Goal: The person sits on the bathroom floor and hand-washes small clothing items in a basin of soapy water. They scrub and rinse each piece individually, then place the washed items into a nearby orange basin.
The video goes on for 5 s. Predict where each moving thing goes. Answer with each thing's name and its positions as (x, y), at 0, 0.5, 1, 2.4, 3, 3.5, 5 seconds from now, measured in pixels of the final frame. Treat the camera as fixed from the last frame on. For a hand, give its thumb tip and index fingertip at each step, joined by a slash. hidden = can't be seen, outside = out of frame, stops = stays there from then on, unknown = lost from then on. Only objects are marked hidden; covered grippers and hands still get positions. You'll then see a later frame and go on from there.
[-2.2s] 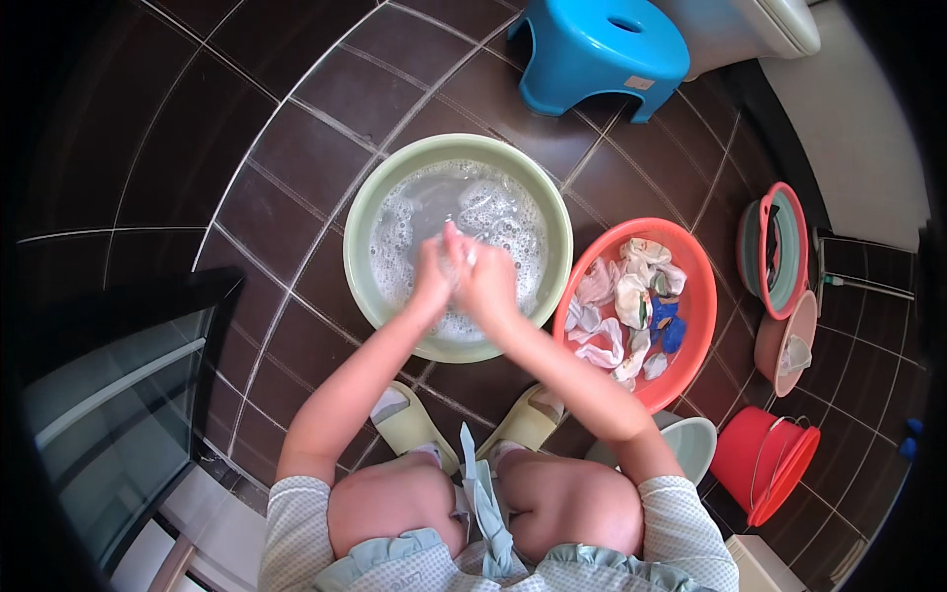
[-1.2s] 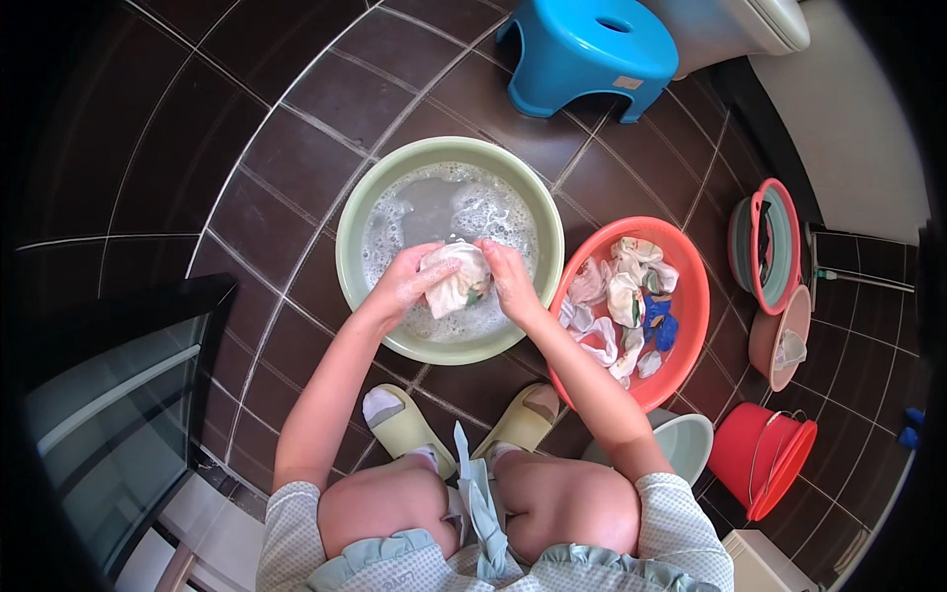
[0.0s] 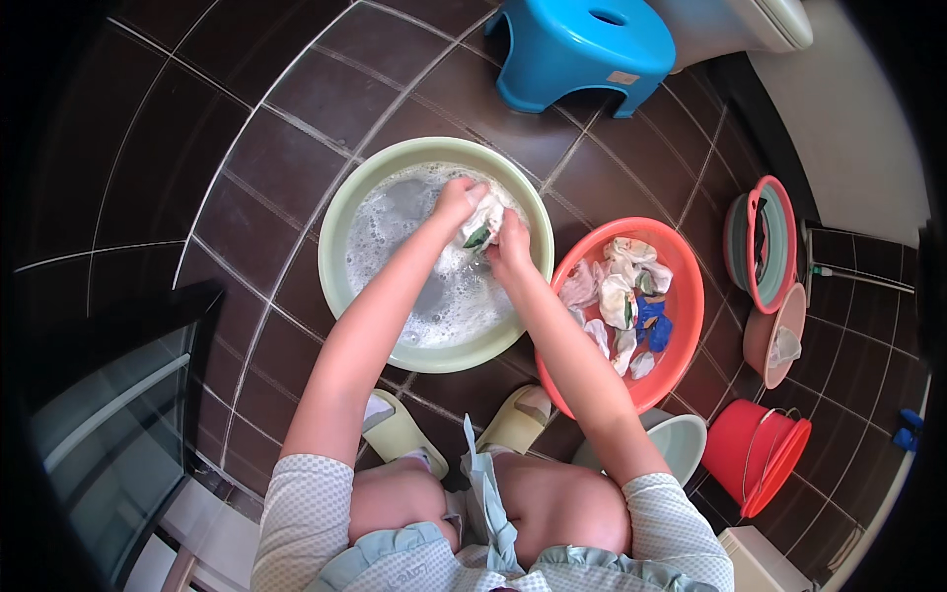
white sock with flower print: (478, 226) (468, 222) (438, 274) (462, 269) (447, 328) (421, 277) (426, 319)
left hand: (486, 186)/(481, 192) (457, 185)/(471, 194) (435, 215)/(455, 230) (429, 303)/(431, 298) (427, 327)/(430, 331) (419, 244)/(435, 254) (425, 268)/(446, 277)
right hand: (505, 207)/(489, 205) (487, 202)/(489, 209) (431, 228)/(447, 246) (471, 302)/(455, 284) (461, 317)/(451, 314) (420, 288)/(436, 293) (409, 291)/(438, 301)

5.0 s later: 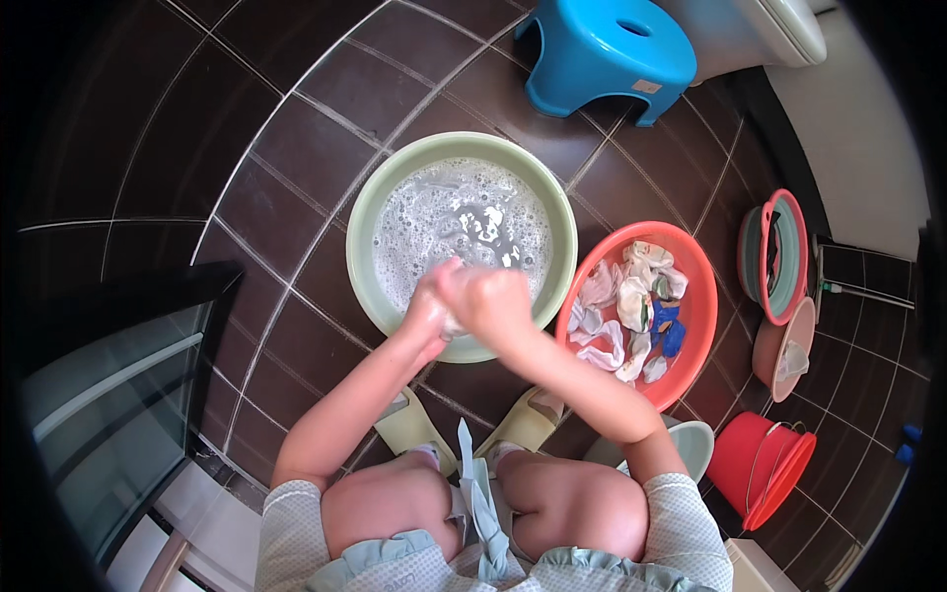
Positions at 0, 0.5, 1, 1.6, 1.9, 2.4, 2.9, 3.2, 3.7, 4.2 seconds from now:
white sock with flower print: (450, 308) (449, 313) (449, 294) (471, 292) (465, 280) (474, 238) (462, 177) (481, 178) (496, 229) (498, 295)
left hand: (451, 258)/(471, 268) (440, 250)/(466, 260) (443, 242)/(461, 255) (462, 253)/(482, 263) (429, 236)/(460, 255) (453, 264)/(450, 250) (400, 188)/(417, 172) (424, 181)/(447, 174) (455, 236)/(477, 233) (456, 312)/(479, 304)
right hand: (436, 278)/(463, 290) (424, 262)/(450, 279) (440, 253)/(462, 270) (485, 240)/(478, 254) (469, 259)/(472, 262) (523, 204)/(508, 216) (516, 171)/(504, 173) (523, 174)/(518, 170) (536, 220)/(533, 213) (530, 280)/(533, 276)

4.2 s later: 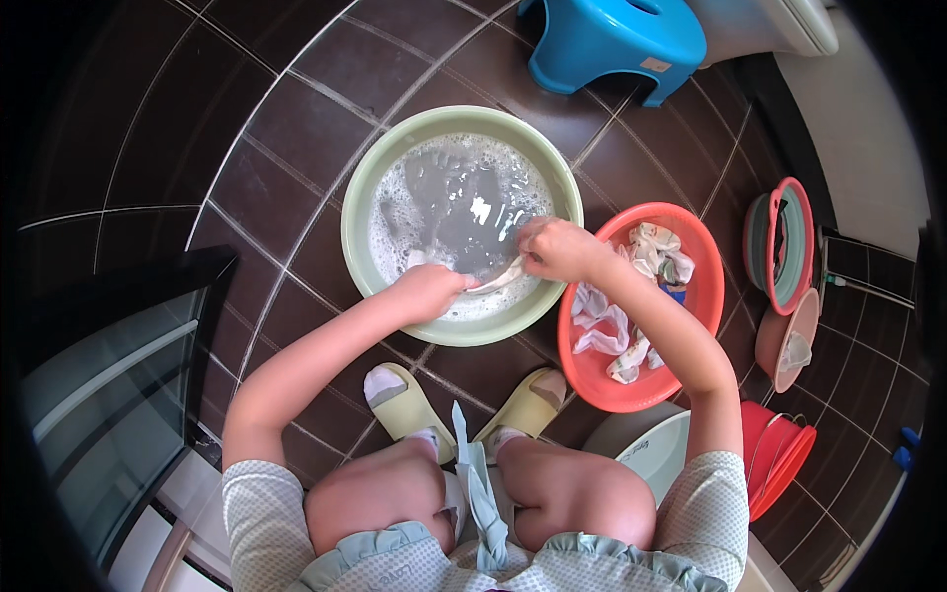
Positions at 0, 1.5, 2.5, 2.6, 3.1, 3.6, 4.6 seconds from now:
white sock with flower print: (499, 277) (453, 272) (475, 251) (480, 248) (469, 270) (457, 281) (481, 266)
left hand: (454, 294)/(478, 286) (446, 228)/(464, 230) (474, 216)/(484, 224) (476, 218)/(486, 221) (462, 216)/(479, 230) (449, 216)/(471, 243) (471, 234)/(485, 245)
right hand: (531, 261)/(534, 257) (448, 226)/(453, 245) (500, 220)/(487, 231) (500, 210)/(490, 224) (456, 227)/(465, 239) (440, 227)/(455, 245) (480, 241)/(481, 242)

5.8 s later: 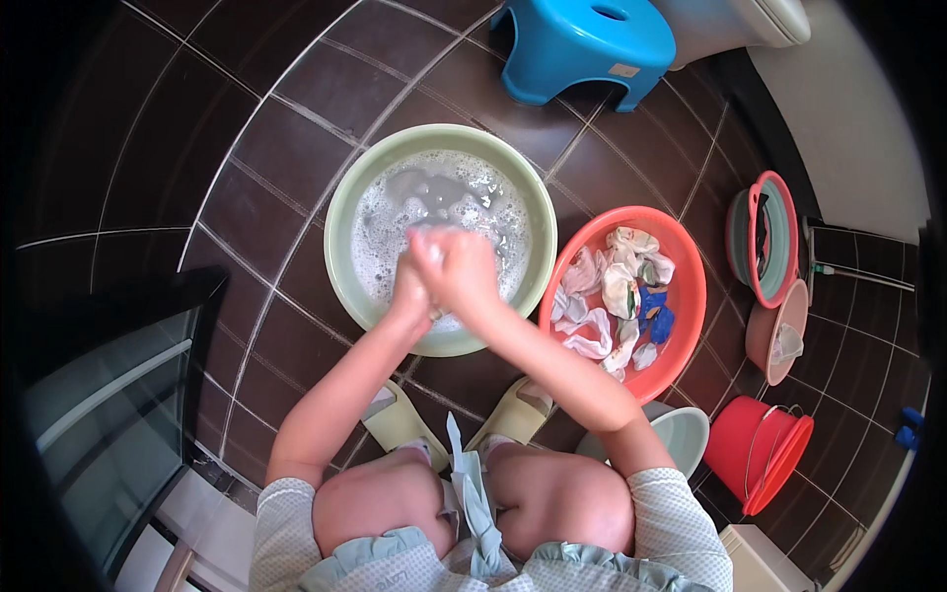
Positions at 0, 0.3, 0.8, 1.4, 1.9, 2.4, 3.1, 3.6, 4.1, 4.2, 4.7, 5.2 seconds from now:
white sock with flower print: (434, 274) (441, 278) (447, 284) (469, 274) (465, 250) (449, 268) (426, 258) (436, 290) (448, 270) (450, 255) (439, 261) (446, 258)
left hand: (422, 231)/(447, 236) (426, 238)/(448, 246) (421, 239)/(443, 259) (445, 238)/(469, 259) (435, 252)/(445, 249) (425, 217)/(447, 242) (412, 223)/(437, 242) (419, 232)/(440, 259) (418, 225)/(443, 242) (414, 218)/(429, 230) (395, 273)/(391, 245) (410, 283)/(426, 254)
right hand: (415, 232)/(426, 246) (417, 238)/(433, 260) (418, 225)/(424, 243) (460, 229)/(446, 240) (476, 214)/(469, 217) (432, 228)/(439, 238) (411, 245)/(423, 263) (421, 238)/(431, 261) (439, 222)/(441, 239) (453, 220)/(455, 230) (489, 247)/(480, 229) (471, 276)/(460, 264)

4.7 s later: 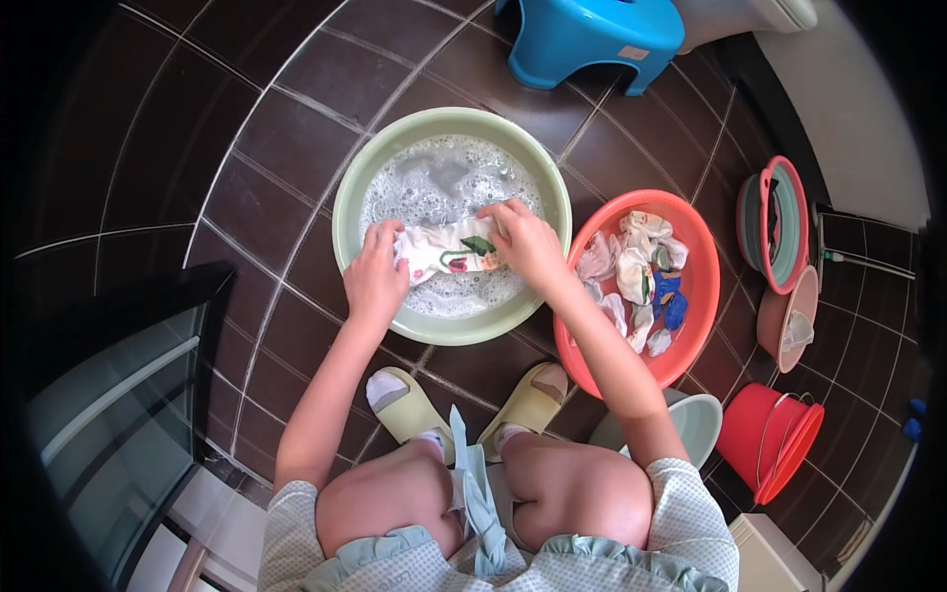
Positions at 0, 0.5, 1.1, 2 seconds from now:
white sock with flower print: (447, 249) (454, 246) (457, 305) (446, 260)
left hand: (402, 263)/(397, 234) (417, 272)/(433, 243) (414, 312)/(430, 309) (444, 212)/(462, 231)
right hand: (498, 233)/(487, 215) (479, 264)/(468, 252) (485, 287)/(479, 288) (448, 207)/(450, 229)

